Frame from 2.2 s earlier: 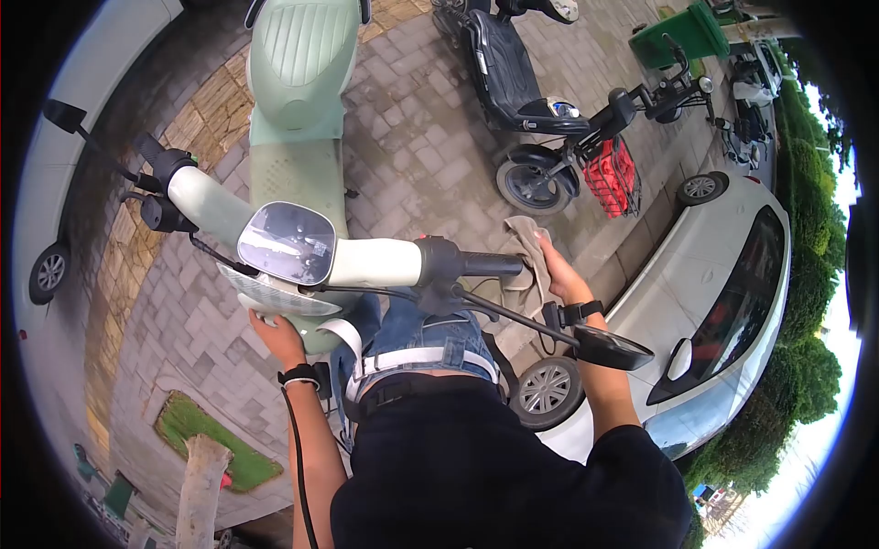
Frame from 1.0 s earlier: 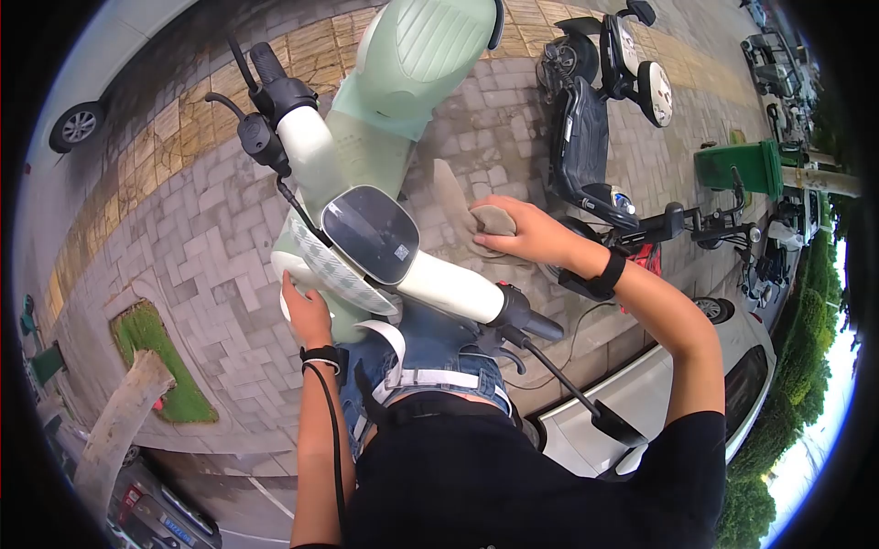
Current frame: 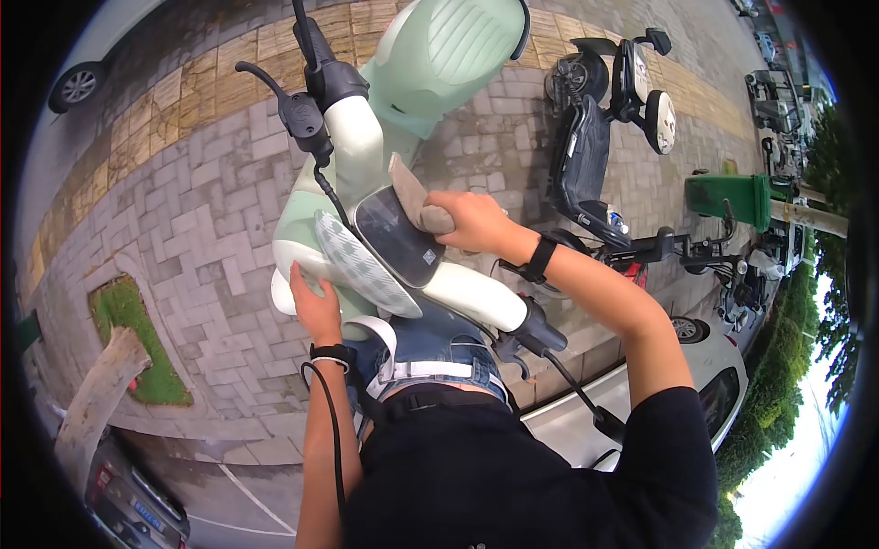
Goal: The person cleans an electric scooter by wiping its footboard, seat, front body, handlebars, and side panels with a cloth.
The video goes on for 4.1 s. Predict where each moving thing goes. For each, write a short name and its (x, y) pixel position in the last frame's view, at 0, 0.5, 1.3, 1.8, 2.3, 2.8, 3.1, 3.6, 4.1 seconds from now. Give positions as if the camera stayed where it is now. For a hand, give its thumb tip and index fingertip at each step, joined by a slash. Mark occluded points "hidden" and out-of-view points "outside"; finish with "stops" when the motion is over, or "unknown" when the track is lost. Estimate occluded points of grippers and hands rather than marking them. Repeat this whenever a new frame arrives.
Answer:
grey-beige cleaning cloth: (419, 203) (420, 202) (375, 209) (397, 251) (407, 212) (415, 195) (400, 237) (392, 288) (335, 216)
right hand: (442, 238)/(429, 209) (443, 232)/(431, 210) (414, 222)/(389, 210) (430, 266)/(414, 254) (441, 239)/(423, 215) (436, 225)/(423, 199) (410, 265)/(398, 239) (429, 336)/(414, 328) (345, 261)/(333, 254)

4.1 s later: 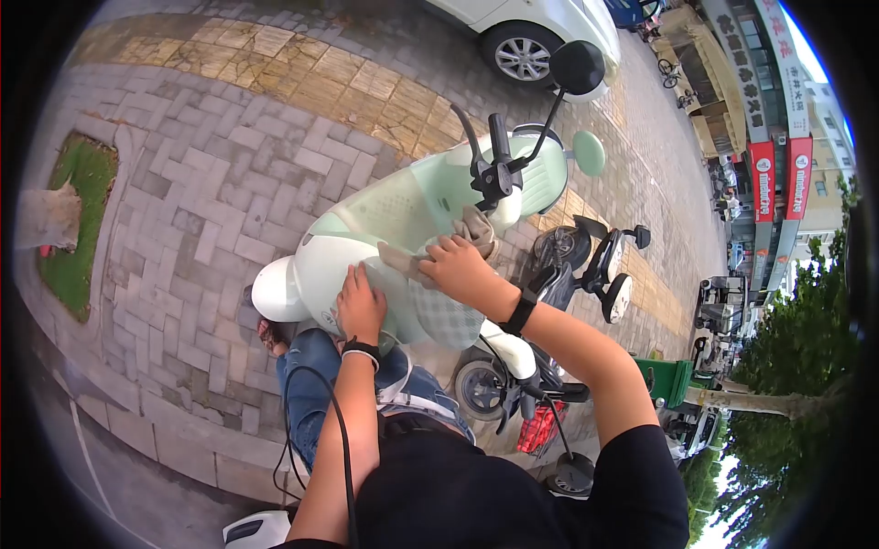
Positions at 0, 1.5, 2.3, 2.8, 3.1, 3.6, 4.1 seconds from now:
grey-beige cleaning cloth: (453, 244) (547, 329) (515, 472) (375, 285) (347, 257) (308, 254) (338, 269)
left hand: (372, 292)/(359, 264) (344, 315)/(337, 304) (255, 342)/(255, 345) (207, 366)/(209, 365) (210, 426)/(214, 426) (248, 398)/(251, 391) (223, 394)/(229, 392)
right hand: (436, 279)/(430, 269) (546, 338)/(542, 328) (519, 463)/(518, 463) (366, 288)/(385, 271) (344, 282)/(337, 252) (305, 277)/(299, 261) (342, 297)/(328, 280)

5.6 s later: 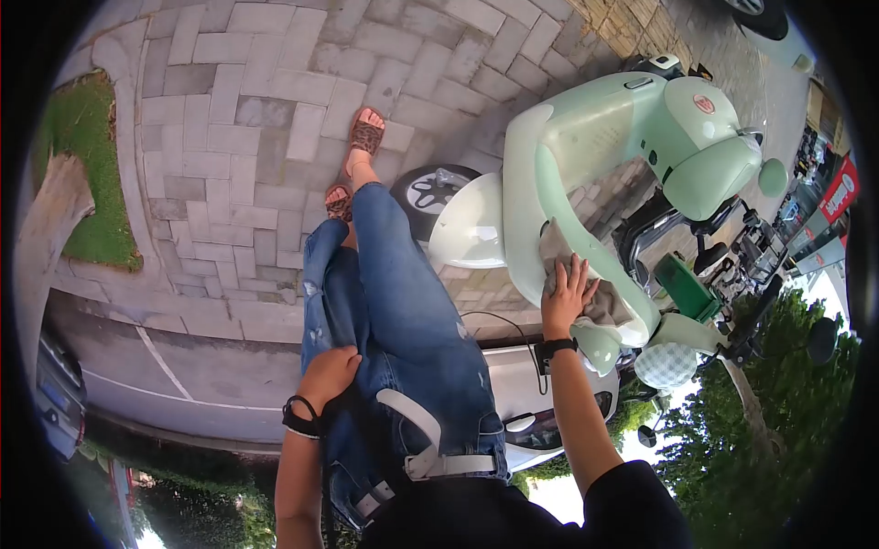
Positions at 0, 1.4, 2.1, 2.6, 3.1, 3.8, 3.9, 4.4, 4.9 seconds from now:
grey-beige cleaning cloth: (574, 277) (544, 117) (517, 134) (616, 85) (520, 132) (507, 139) (542, 135) (613, 130) (646, 108)
left hand: (357, 357)/(351, 359) (406, 137)/(395, 97) (396, 148)/(381, 124) (531, 123)/(511, 97) (524, 102)/(510, 88) (532, 97)/(519, 86) stops
right hand: (553, 291)/(560, 263) (543, 112)/(543, 112) (502, 146)/(498, 142) (599, 84)/(597, 80) (515, 143)/(511, 144) (504, 151)/(497, 145) (540, 139)/(532, 133) (606, 127)/(624, 124) (626, 99)/(649, 93)

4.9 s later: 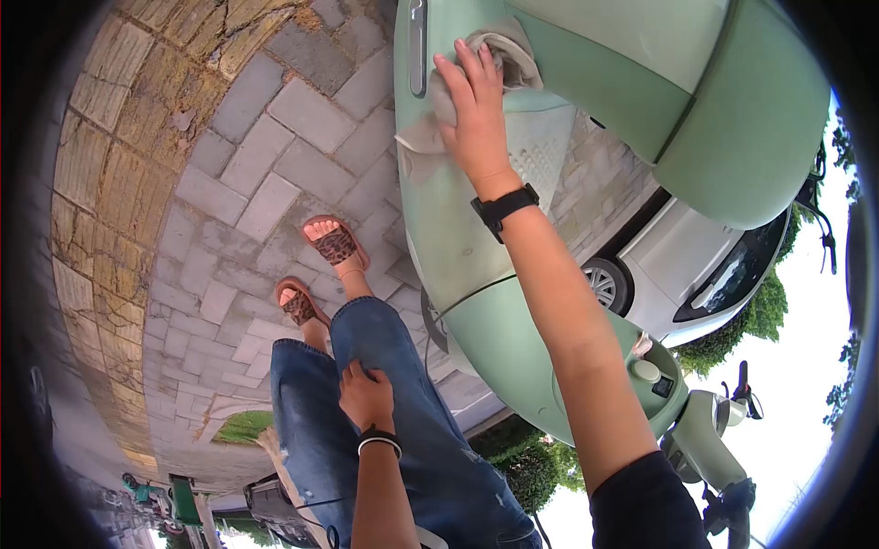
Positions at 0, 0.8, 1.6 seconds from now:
grey-beige cleaning cloth: (481, 75) outside hidden
left hand: (370, 372)/(356, 363) (350, 382)/(341, 372) (162, 365)/(174, 355)

